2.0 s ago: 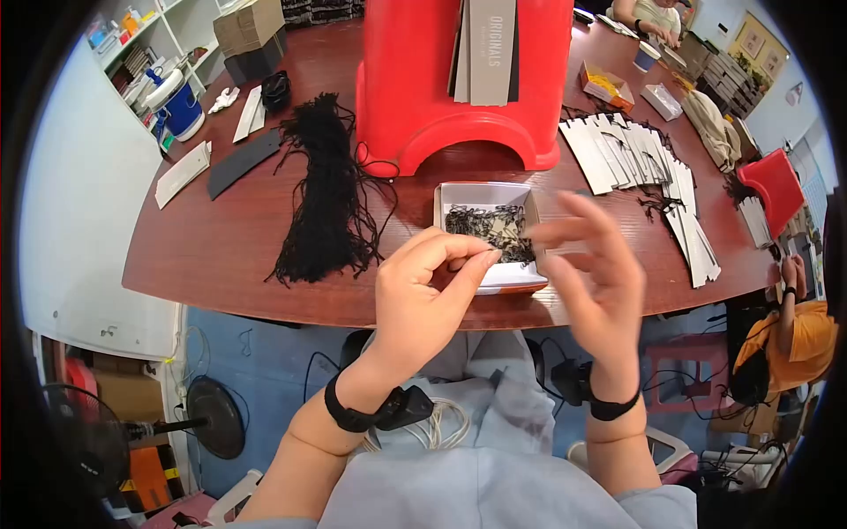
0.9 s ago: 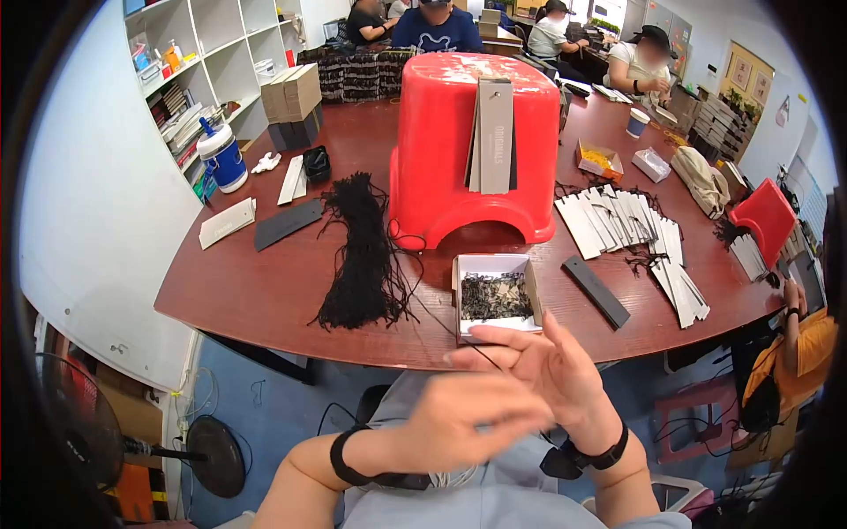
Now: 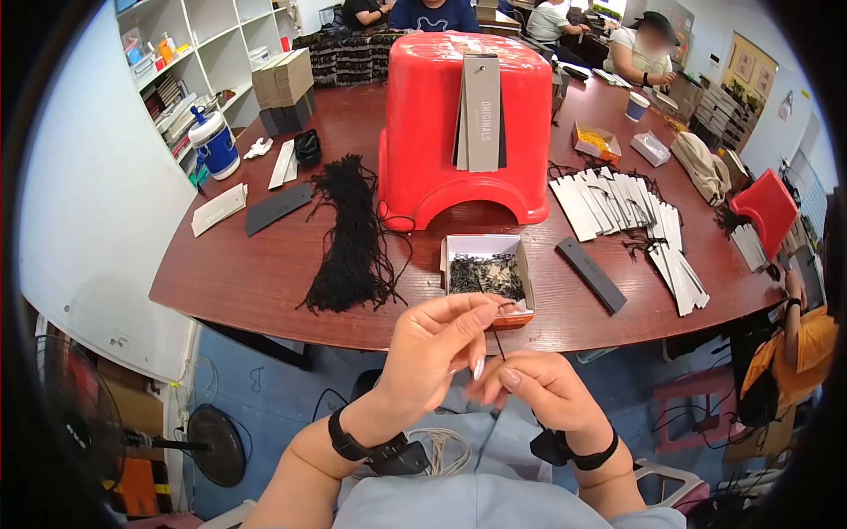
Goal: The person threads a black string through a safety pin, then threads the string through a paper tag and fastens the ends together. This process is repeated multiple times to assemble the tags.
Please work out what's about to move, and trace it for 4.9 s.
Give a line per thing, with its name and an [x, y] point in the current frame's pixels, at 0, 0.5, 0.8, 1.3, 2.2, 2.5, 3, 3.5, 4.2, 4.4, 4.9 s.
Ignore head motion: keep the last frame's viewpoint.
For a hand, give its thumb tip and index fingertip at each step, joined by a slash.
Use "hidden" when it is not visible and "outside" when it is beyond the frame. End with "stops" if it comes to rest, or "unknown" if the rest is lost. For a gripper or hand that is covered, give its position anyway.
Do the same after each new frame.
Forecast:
black string: [500, 348] [524, 329] [521, 336] [516, 338] [498, 355] [498, 362] [490, 325] [497, 323] [510, 340] [512, 336] [513, 333]
small safety pin: [504, 305] [509, 321] [512, 331] [514, 343] hidden hidden hidden hidden hidden hidden hidden
left hand: [482, 305]/[501, 307] [515, 354]/[525, 346] [500, 341]/[507, 327] [504, 343]/[510, 338] [492, 347]/[507, 313] [494, 361]/[501, 359] [486, 328]/[485, 319] [491, 332]/[496, 323] [491, 329]/[506, 323] [493, 328]/[507, 322] [495, 332]/[499, 318]
right hand: [504, 380]/[490, 397] [545, 323]/[539, 313] [539, 336]/[537, 325] [521, 333]/[518, 330] [515, 332]/[514, 330] [509, 337]/[502, 343] [518, 298]/[510, 285] [502, 330]/[506, 320] [527, 325]/[529, 305] [518, 329]/[508, 323] [517, 332]/[511, 324]

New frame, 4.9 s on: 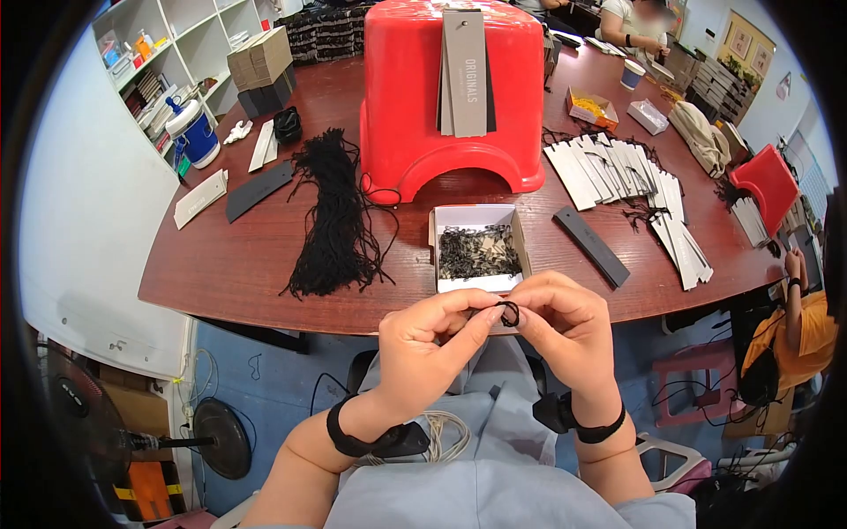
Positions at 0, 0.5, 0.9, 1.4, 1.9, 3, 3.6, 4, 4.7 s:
black string: [510, 315] [504, 319] [504, 322] [504, 338] [505, 323] [491, 140] [486, 120] [491, 121] [496, 40]
left hand: [489, 315]/[493, 299] [486, 314]/[492, 302] [488, 318]/[495, 301] [496, 356]/[509, 303] [475, 345]/[490, 327] [470, 143]/[471, 149] [450, 102]/[441, 107] [469, 88]/[451, 93] [465, 72]/[460, 94]
right hand: [515, 314]/[508, 304] [512, 323]/[507, 304] [516, 319]/[511, 304] [534, 307]/[539, 295] [550, 294]/[556, 289] [500, 125]/[519, 128] [487, 120]/[511, 126] [490, 122]/[514, 127] [502, 12]/[499, 15]

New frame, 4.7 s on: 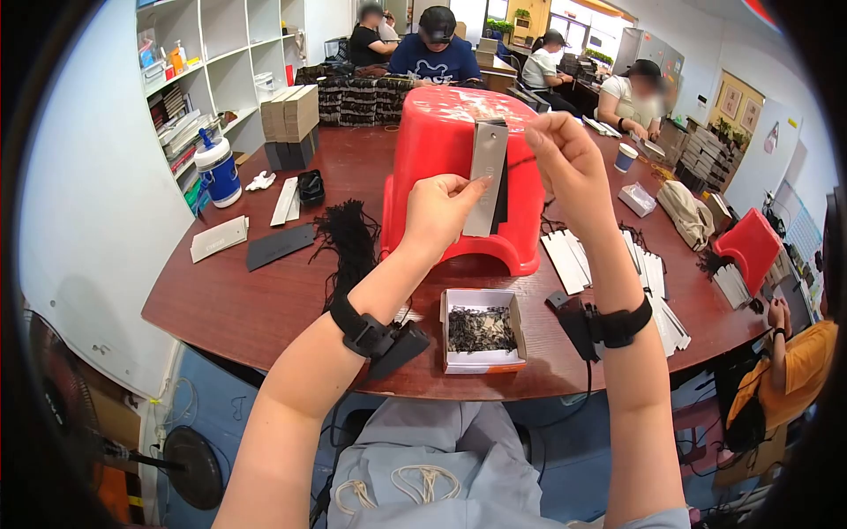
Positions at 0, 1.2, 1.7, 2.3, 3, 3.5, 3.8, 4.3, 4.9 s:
black string: [520, 161] [501, 151] [521, 180] [508, 185] [544, 206] [539, 284] [520, 291] [542, 295] hidden
grey and black paper tag set: [484, 180] [490, 191] [473, 183] [457, 210] [458, 295] [470, 364] [464, 362] [455, 374] [559, 323]
left hand: [488, 179]/[481, 196] [488, 183]/[489, 167] [480, 167]/[481, 132] [459, 196]/[473, 168] [467, 274]/[476, 248] [481, 344]/[491, 315] [474, 338]/[481, 312] [462, 359]/[473, 328] [531, 329]/[523, 300]
right hand: [528, 137]/[525, 139] [510, 173]/[496, 164] [525, 159]/[500, 160] [510, 151]/[494, 158] [626, 173]/[611, 153] [533, 282]/[527, 234] [518, 323]/[516, 253] [617, 238]/[617, 228] [574, 345]/[573, 343]

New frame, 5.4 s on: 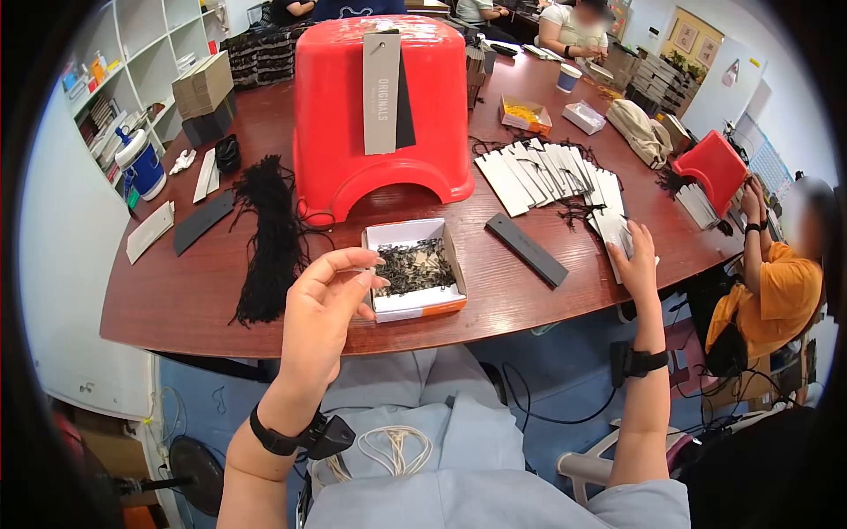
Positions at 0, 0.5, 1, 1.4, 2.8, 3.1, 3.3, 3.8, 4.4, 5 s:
black string: hidden hidden hidden [319, 275] [342, 286] [344, 286] [321, 265] [333, 253] [338, 251] [372, 303]
small safety pin: hidden hidden hidden hidden hidden hidden hidden [411, 258] [407, 257] [476, 393]
left hand: [367, 276]/[371, 257] [362, 279]/[369, 265] [298, 266]/[301, 254] [309, 263]/[323, 260] [328, 288]/[328, 282] [335, 288]/[333, 282] [336, 270]/[331, 265] [394, 275]/[391, 269] [396, 266]/[393, 261] [456, 395]/[463, 387]
right hand: [611, 248]/[630, 225] [612, 246]/[624, 224] [605, 243]/[616, 222] [595, 235]/[598, 216] [474, 289]/[469, 266] [425, 277]/[421, 262] [404, 276]/[405, 263] [422, 248]/[417, 242] [415, 263]/[410, 256] [421, 297]/[380, 299]

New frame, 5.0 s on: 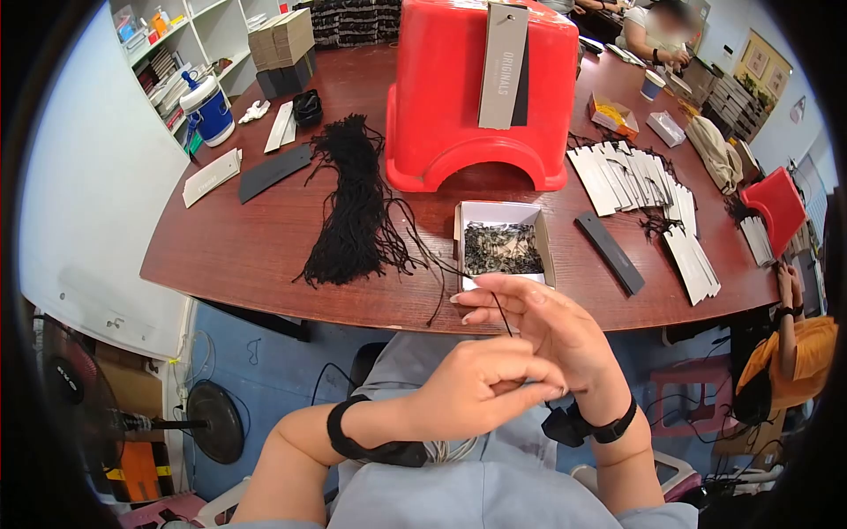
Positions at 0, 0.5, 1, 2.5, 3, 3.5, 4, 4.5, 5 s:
black string: [476, 282] [473, 299] [440, 305] [443, 314] [434, 332] [487, 338] [469, 337] [527, 356] [521, 344]
small safety pin: [566, 390] hidden hidden hidden hidden [476, 331] [463, 282] [520, 351] [520, 328]
left hand: [547, 390]/[554, 383] [453, 274]/[470, 273] [399, 247]/[411, 241] [358, 230]/[364, 223] [364, 282]/[364, 276] [461, 328]/[486, 327] [449, 287]/[467, 275] [508, 355]/[522, 345] [509, 330]/[519, 322]
right hand: [531, 284]/[482, 278] [500, 352]/[485, 352] [482, 349]/[464, 346] [526, 359]/[513, 351] [521, 337]/[505, 335] [499, 364]/[485, 353] [475, 397]/[464, 379] [532, 342]/[527, 330] [537, 332]/[537, 313]

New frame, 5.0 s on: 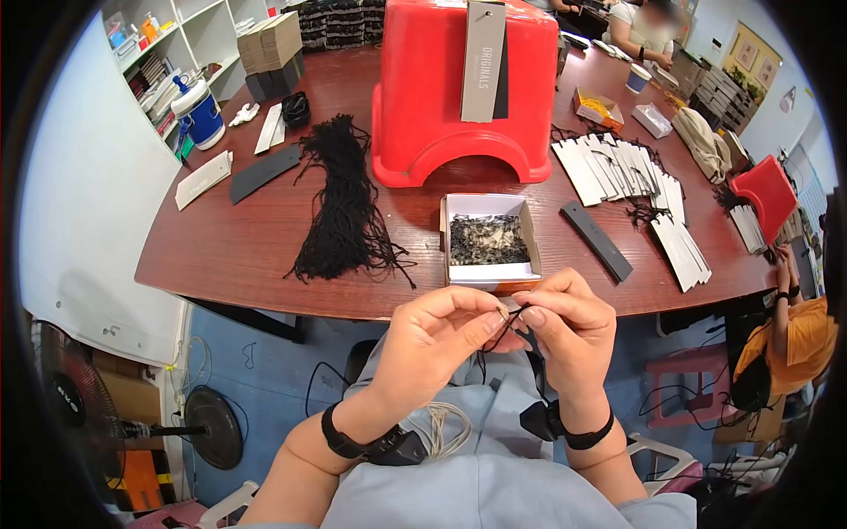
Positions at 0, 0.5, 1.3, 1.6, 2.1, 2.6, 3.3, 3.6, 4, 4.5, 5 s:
black string: [506, 327] [520, 297] [503, 334] [501, 317] [488, 312] [503, 316] [506, 307] [506, 306] [512, 327] [514, 298] [524, 268]
left hand: [493, 313]/[503, 306] [504, 332]/[505, 308] [493, 329]/[501, 315] [491, 323]/[500, 315] [491, 319]/[490, 306] [490, 316]/[503, 305] [491, 309]/[496, 296] [493, 308]/[499, 293] [497, 352]/[513, 300] [459, 313]/[463, 292] [519, 271]/[522, 261]
right hand: [522, 315]/[520, 295] [570, 288]/[552, 287] [508, 311]/[501, 309] [513, 320]/[513, 275] [499, 312]/[506, 283] [506, 317]/[511, 302] [517, 312]/[511, 297] [517, 303]/[515, 292] [536, 295]/[536, 288] [579, 290]/[580, 282] [538, 271]/[525, 274]

